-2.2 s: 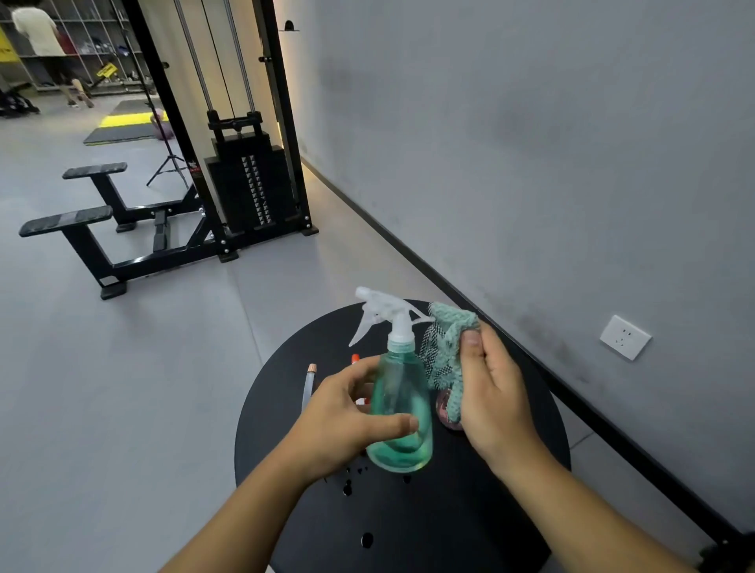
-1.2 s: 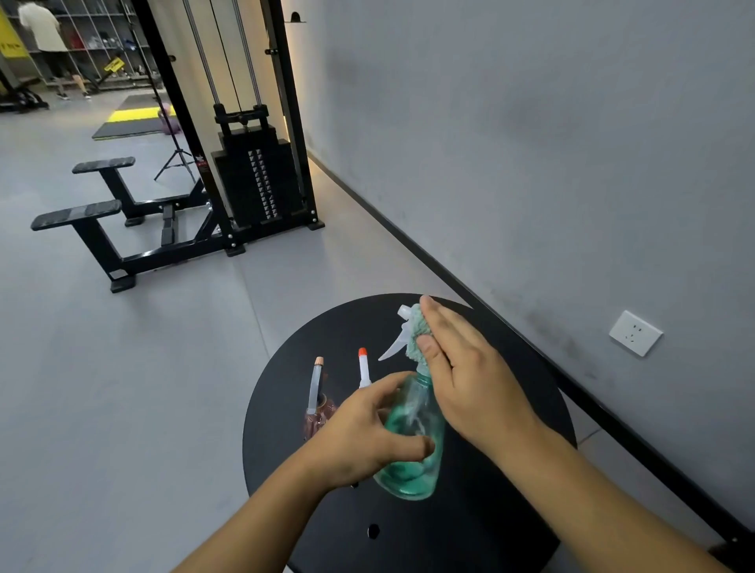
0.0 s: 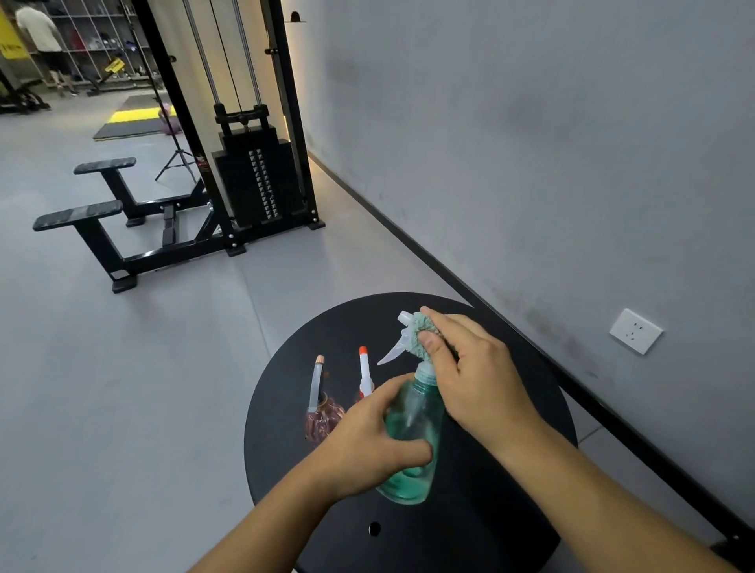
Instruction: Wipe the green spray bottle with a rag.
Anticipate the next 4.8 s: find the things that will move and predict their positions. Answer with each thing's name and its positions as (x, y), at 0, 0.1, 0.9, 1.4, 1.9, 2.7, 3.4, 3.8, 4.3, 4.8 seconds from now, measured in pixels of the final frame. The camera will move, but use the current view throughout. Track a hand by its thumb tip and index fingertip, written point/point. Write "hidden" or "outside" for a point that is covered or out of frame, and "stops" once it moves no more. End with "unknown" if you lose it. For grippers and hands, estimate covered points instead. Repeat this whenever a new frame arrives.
green spray bottle: (414, 419) (420, 417) (411, 409) (410, 410) (408, 402) (407, 403) (399, 389) (407, 406) (403, 410) (409, 416)
mint green knitted rag: (418, 336) (428, 332) (413, 334) (410, 347) (421, 337) (422, 345) (450, 344) (437, 339) (412, 323) (403, 337)
left hand: (423, 446)/(432, 382) (443, 440)/(428, 367) (442, 428)/(425, 398) (440, 427)/(423, 398) (429, 413)/(427, 380) (426, 413)/(429, 388) (414, 402)/(410, 356) (401, 394)/(418, 350) (417, 380)/(418, 362) (413, 383)/(425, 372)
right hand: (431, 331)/(424, 309) (437, 328)/(430, 306) (421, 346)/(407, 312) (421, 353)/(406, 318) (437, 334)/(425, 305) (435, 339)/(427, 314) (469, 307)/(453, 290) (449, 322)/(442, 291) (429, 348)/(417, 300) (437, 370)/(403, 323)

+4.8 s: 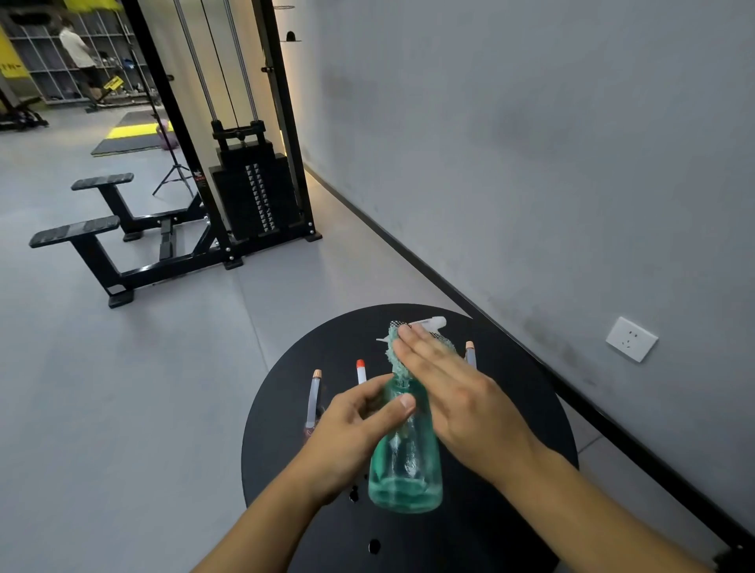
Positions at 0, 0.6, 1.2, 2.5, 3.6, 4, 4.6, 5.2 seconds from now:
mint green knitted rag: (399, 351) (413, 351) (416, 352) (449, 364) (441, 360) (442, 359) (447, 356) (430, 359)
left hand: (410, 398)/(421, 386) (406, 405)/(418, 389) (409, 411)/(417, 388) (411, 419)/(413, 385) (412, 410)/(412, 378) (413, 409)/(412, 375) (417, 426)/(415, 384) (427, 431)/(417, 391)
right hand: (434, 384)/(399, 337) (444, 380)/(408, 329) (448, 370)/(414, 325) (465, 337)/(446, 310) (428, 366)/(441, 342) (430, 362)/(439, 341) (455, 335)/(441, 330) (439, 354)/(429, 327)

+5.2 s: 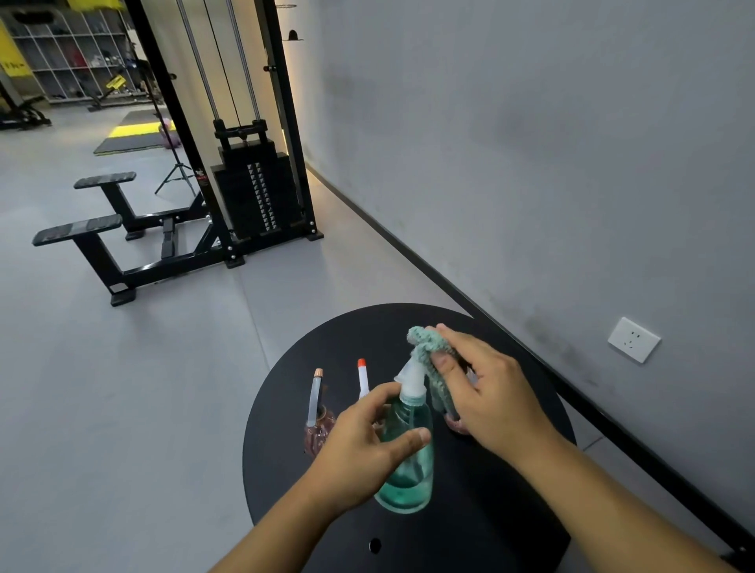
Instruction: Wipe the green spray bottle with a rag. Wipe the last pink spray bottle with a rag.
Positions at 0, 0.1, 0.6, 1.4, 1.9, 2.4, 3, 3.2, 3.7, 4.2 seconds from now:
green spray bottle: (408, 428) (410, 429) (420, 436) (422, 411) (416, 401) (416, 409) stops
mint green knitted rag: (432, 358) (447, 367) (467, 357) (486, 357) (493, 356) (498, 353) (521, 351) (523, 351) (527, 347) (526, 345)
pink spray bottle with grey and peach trigger: (457, 421) (457, 421) (457, 421) (457, 421) (457, 421) (457, 421) (478, 390) (479, 389) (490, 397) (486, 394)
left hand: (428, 430)/(418, 390) (430, 432)/(417, 394) (441, 439)/(418, 408) (434, 419)/(419, 402) (430, 410)/(412, 391) (447, 454)/(434, 448) (491, 424)/(444, 379) (496, 423)/(461, 392) (492, 424)/(485, 400) (482, 405)/(471, 375)
right hand: (441, 353)/(430, 326) (453, 341)/(442, 318) (473, 339)/(463, 325) (497, 340)/(486, 326) (504, 340)/(494, 327) (508, 337)/(499, 320) (533, 332)/(524, 318) (537, 332)/(526, 318) (541, 329)/(531, 316) (535, 326)/(525, 311)

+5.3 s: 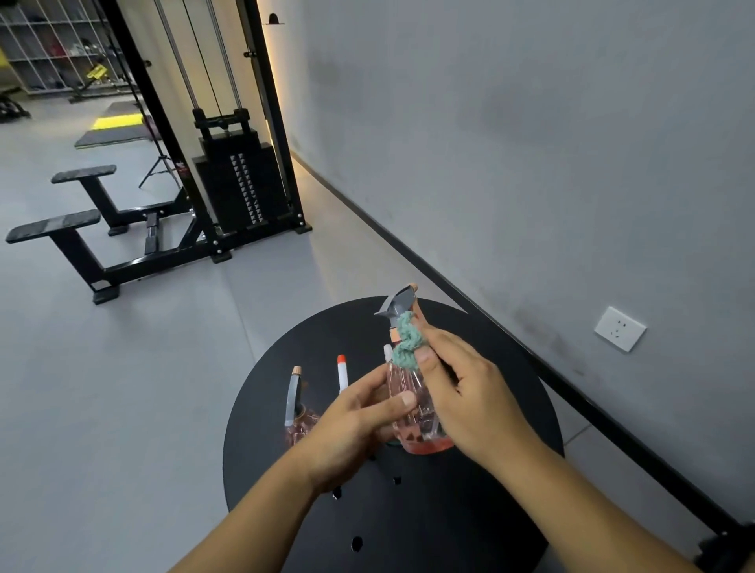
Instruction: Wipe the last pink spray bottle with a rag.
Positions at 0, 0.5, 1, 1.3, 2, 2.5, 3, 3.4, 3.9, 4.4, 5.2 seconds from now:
mint green knitted rag: (407, 340) (393, 354) (386, 353) (389, 351) (379, 355) (373, 356) (379, 355) (372, 362) (375, 359) (361, 374) (356, 395)
pink spray bottle with grey and peach trigger: (413, 385) (402, 389) (389, 376) (393, 381) (385, 367) (373, 357) (373, 357) (371, 364) (371, 362) (363, 376) (357, 395)
left hand: (414, 396)/(426, 372) (399, 394)/(421, 378) (383, 370)/(401, 345) (412, 420)/(401, 343) (395, 405)/(392, 344) (387, 391)/(383, 337) (385, 391)/(381, 334) (384, 402)/(380, 342) (379, 394)/(371, 342) (338, 337)/(381, 347) (357, 332)/(372, 356)
right hand: (425, 348)/(413, 314) (410, 369)/(392, 331) (406, 370)/(391, 330) (409, 366)/(395, 325) (401, 372)/(383, 329) (397, 376)/(372, 337) (395, 372)/(374, 328) (389, 382)/(365, 340) (394, 379)/(373, 334) (385, 395)/(355, 355) (380, 414)/(342, 374)

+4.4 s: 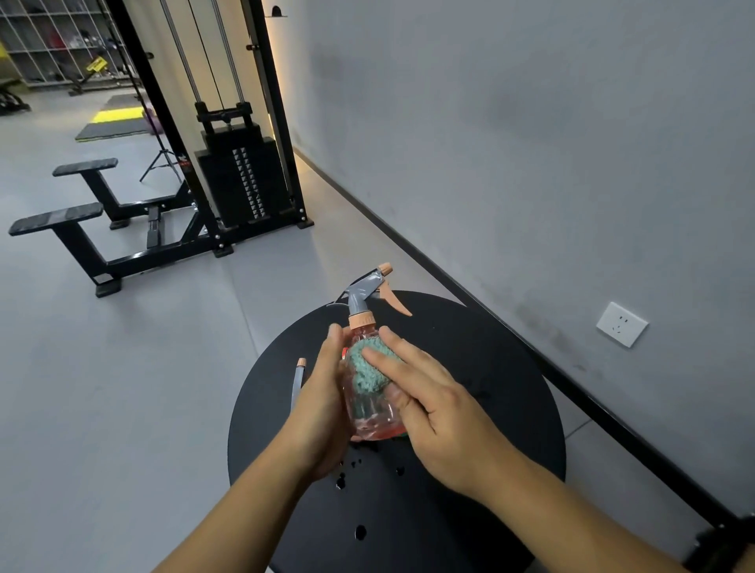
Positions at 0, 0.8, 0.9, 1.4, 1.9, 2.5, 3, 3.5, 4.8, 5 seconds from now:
mint green knitted rag: (369, 364) (364, 385) (364, 386) (368, 379) (365, 396) (360, 381) (355, 383) (355, 382) (351, 398) (362, 389)
pink spray bottle with grey and peach trigger: (370, 366) (365, 385) (364, 387) (361, 374) (348, 364) (349, 366) (347, 371) (356, 384) (342, 376) (356, 386)
left hand: (345, 327)/(388, 338) (364, 323)/(378, 348) (360, 330)/(377, 351) (350, 326)/(361, 342) (336, 319)/(348, 334) (336, 315)/(351, 330) (342, 315)/(348, 338) (344, 323)/(356, 344) (327, 319)/(345, 332) (345, 331)/(364, 340)
right hand: (392, 385)/(363, 345) (386, 404)/(350, 364) (388, 405)/(352, 365) (392, 400)/(367, 355) (380, 422)/(351, 377) (378, 406)/(353, 360) (379, 406)/(348, 360) (377, 404)/(348, 359) (362, 408)/(337, 366) (373, 386)/(354, 346)

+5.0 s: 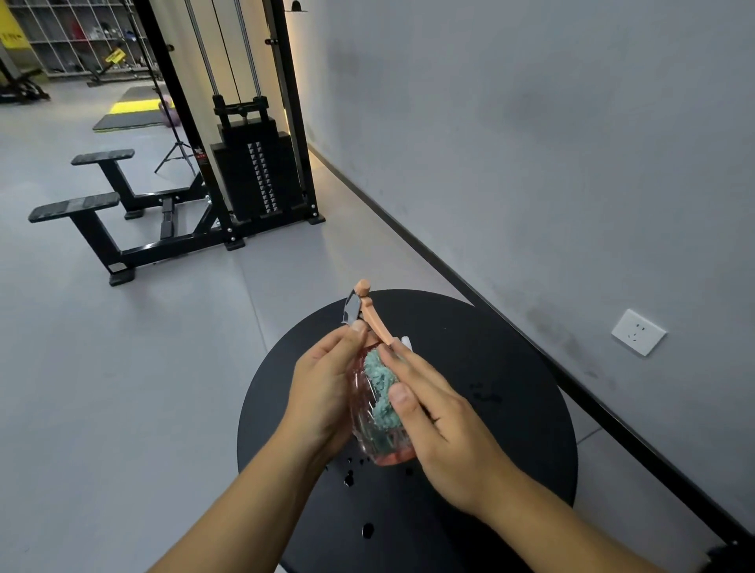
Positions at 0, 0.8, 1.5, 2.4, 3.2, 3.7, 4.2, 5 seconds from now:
mint green knitted rag: (381, 388) (367, 398) (379, 389) (378, 386) (377, 398) (373, 396) (375, 395) (377, 387)
left hand: (363, 328)/(381, 338) (366, 324)/(369, 326) (365, 305)/(378, 325) (365, 314)/(378, 337) (357, 313)/(374, 328) (356, 305)/(365, 322) (360, 319)/(379, 341) (360, 308)/(383, 343)
right hand: (393, 385)/(374, 344) (379, 408)/(363, 354) (393, 393)/(379, 342) (394, 390)/(380, 340) (391, 400)/(376, 352) (388, 402)/(373, 355) (389, 398)/(375, 353) (389, 395)/(380, 347)

